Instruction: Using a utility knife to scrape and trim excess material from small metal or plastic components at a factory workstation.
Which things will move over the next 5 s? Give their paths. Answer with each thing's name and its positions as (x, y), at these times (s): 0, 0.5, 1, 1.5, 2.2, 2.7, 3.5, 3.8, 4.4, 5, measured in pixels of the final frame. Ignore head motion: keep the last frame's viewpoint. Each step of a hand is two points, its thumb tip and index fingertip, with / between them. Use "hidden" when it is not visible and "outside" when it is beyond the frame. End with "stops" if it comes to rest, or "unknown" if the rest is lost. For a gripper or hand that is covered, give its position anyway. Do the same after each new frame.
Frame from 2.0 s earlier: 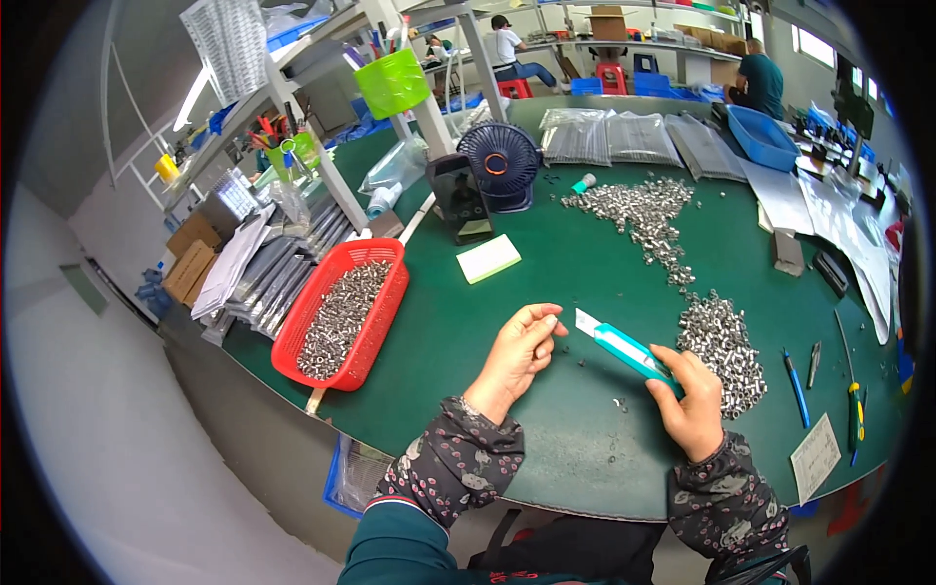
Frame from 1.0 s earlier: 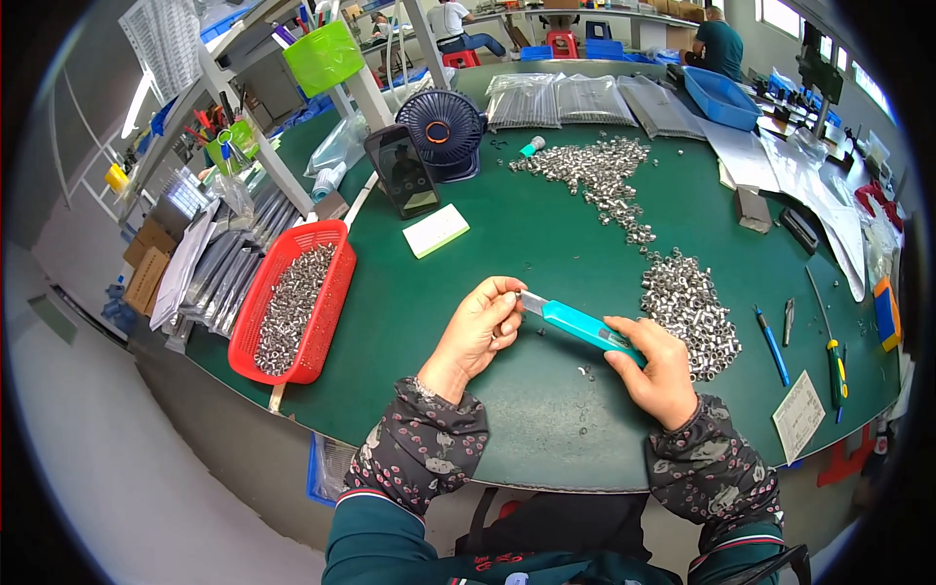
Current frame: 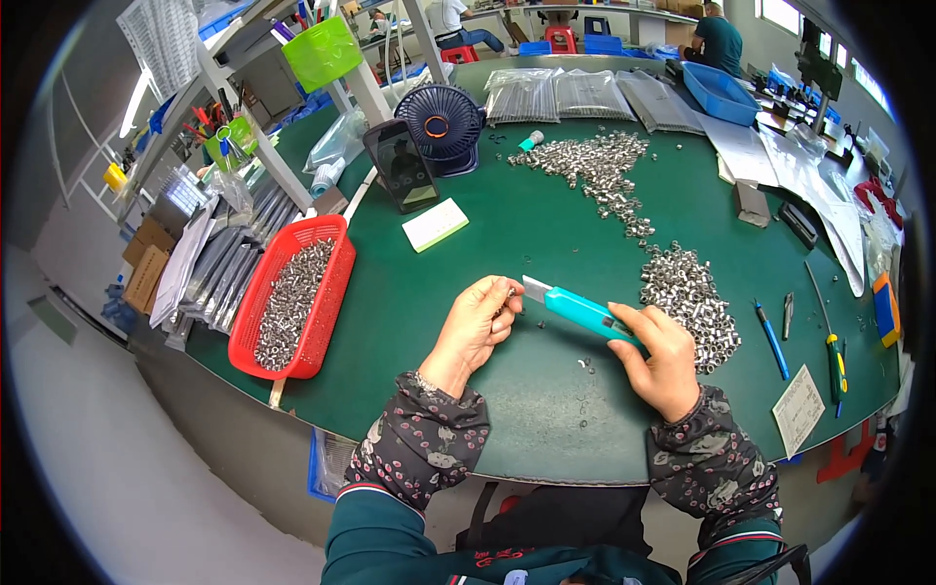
teal utility knife: (585, 313) (581, 325) (578, 328) (578, 326) (579, 323) (585, 318) (580, 326) (583, 324) (585, 316) (606, 272)
small silver metal sleeve: (510, 290) (511, 292) (512, 298) (513, 300) (517, 310) (511, 287) (516, 293) (516, 295) (519, 293) (502, 279)
left hand: (501, 277)/(518, 292) (500, 279)/(516, 288) (506, 280)/(513, 295) (509, 278)/(511, 304) (518, 287)/(511, 314) (500, 279)/(510, 288) (508, 290)/(512, 285) (511, 289)/(517, 289) (512, 291)/(520, 293) (492, 276)/(505, 278)
right hand: (617, 344)/(619, 309) (609, 353)/(609, 320) (607, 352)/(606, 322) (611, 351)/(611, 320) (628, 343)/(616, 311) (619, 345)/(620, 313) (608, 350)/(602, 331) (611, 347)/(610, 321) (625, 341)/(621, 309) (654, 315)/(642, 283)

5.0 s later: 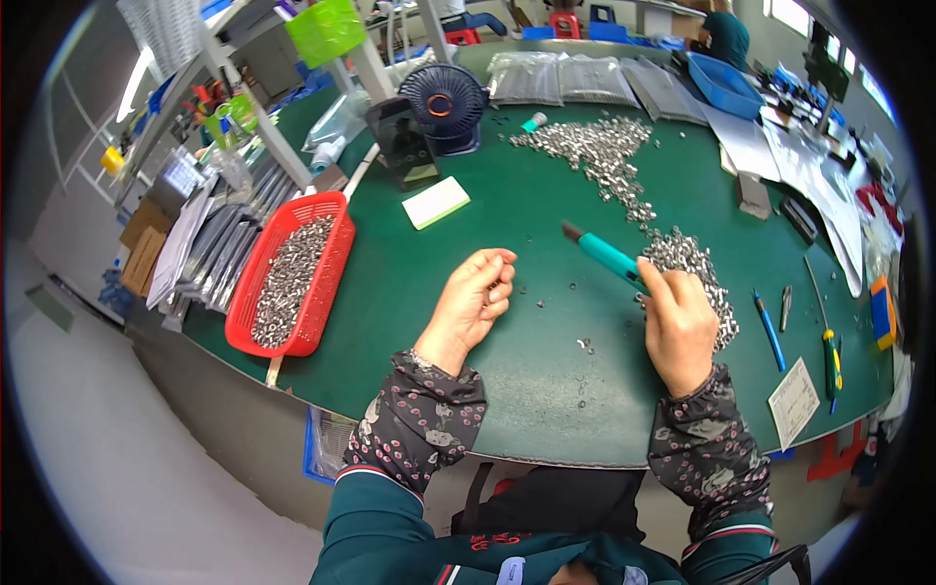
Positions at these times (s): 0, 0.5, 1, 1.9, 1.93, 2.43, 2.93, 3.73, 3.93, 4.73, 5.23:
teal utility knife: (611, 257) (610, 258) (667, 377) (685, 357) (686, 357) (686, 372) (670, 383) (699, 403) (707, 400) (585, 284) (570, 293)
small silver metal sleeve: hidden hidden hidden hidden hidden hidden hidden (628, 284) (623, 281) (492, 246) (504, 256)
left hand: (497, 257)/(510, 260) (281, 205)/(295, 200) (410, 394)/(400, 385) (446, 366)/(434, 349) (444, 365)/(433, 348) (437, 372)/(432, 358) (432, 371)/(427, 361) (623, 298)/(620, 285) (620, 290)/(616, 278) (490, 248)/(493, 241) (499, 255)/(505, 248)
right hand: (657, 302)/(647, 269) (655, 300)/(650, 264) (688, 400)/(698, 393) (700, 388)/(710, 394) (699, 387)/(709, 392) (699, 396)/(708, 402) (695, 411)/(701, 408) (690, 418)/(704, 430) (692, 417)/(705, 429) (610, 313)/(624, 296) (599, 320)/(605, 306)

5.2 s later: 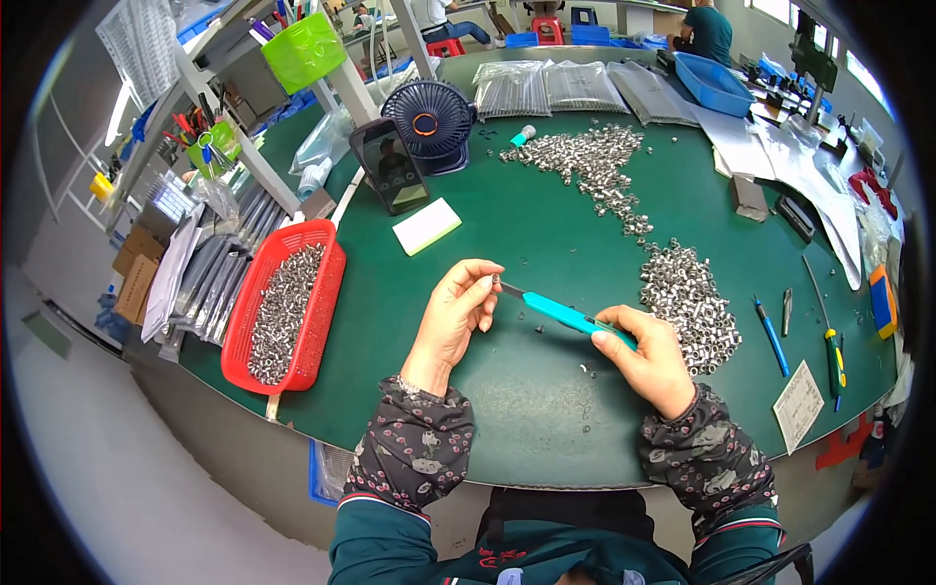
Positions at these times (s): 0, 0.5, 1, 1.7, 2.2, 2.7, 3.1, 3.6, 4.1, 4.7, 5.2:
teal utility knife: (566, 314) (565, 316) (568, 312) (568, 308) (572, 312) (569, 315) (566, 313) (591, 284) (588, 295) (577, 317) (575, 313)
small silver metal sleeve: (496, 279) (499, 287) (501, 290) (501, 293) (503, 291) (502, 294) (499, 299) (485, 279) (486, 275) (504, 285) (505, 292)
left hand: (491, 279)/(497, 271) (494, 283)/(501, 278) (495, 285)/(503, 282) (496, 289)/(503, 288) (492, 279)/(501, 286) (494, 280)/(503, 293) (494, 281)/(500, 300) (478, 271)/(487, 290) (478, 272)/(483, 272) (498, 281)/(507, 280) (501, 276)/(509, 289)
right hand: (597, 340)/(602, 324) (597, 338)/(601, 323) (602, 333)/(611, 314) (606, 331)/(617, 303) (604, 336)/(617, 310) (602, 336)/(611, 314) (603, 334)/(615, 308) (628, 314)/(637, 289) (621, 322)/(629, 297) (605, 342)/(609, 322) (606, 335)/(615, 310)

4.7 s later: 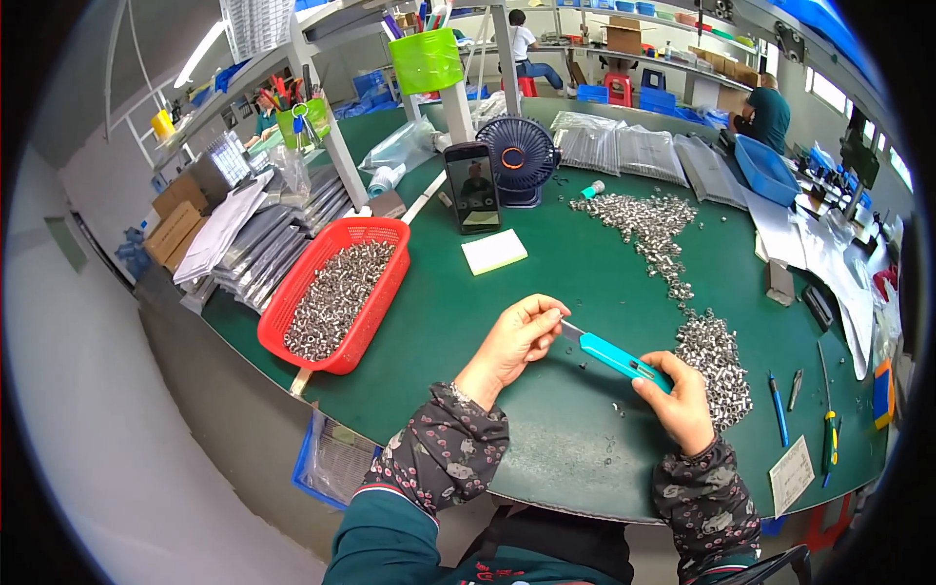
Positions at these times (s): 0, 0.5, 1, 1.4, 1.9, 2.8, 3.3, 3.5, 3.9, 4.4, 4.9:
teal utility knife: (617, 358) (616, 354) (619, 341) (617, 349) (627, 346) (727, 292) (709, 291) (671, 312) (622, 358) stops
small silver metal sleeve: hidden hidden hidden hidden hidden (666, 373) (642, 349) (591, 329) (566, 314) (571, 323) (568, 329)
left hand: (556, 312)/(564, 314) (559, 309)/(563, 322) (547, 305)/(547, 329) (552, 308)/(555, 318) (551, 301)/(547, 313) (660, 379)/(664, 371) (638, 355)/(634, 349) (590, 333)/(587, 326) (560, 313)/(567, 308) (566, 320)/(571, 317) (565, 324)/(570, 324)
right hand: (637, 385)/(644, 368) (639, 378)/(651, 357) (649, 373)/(661, 351) (646, 378)/(659, 355) (648, 374)/(663, 350) (721, 328)/(731, 328) (707, 325)/(717, 323) (681, 350)/(693, 340) (640, 387)/(642, 369) (642, 386)/(640, 370) (646, 382)/(653, 357)

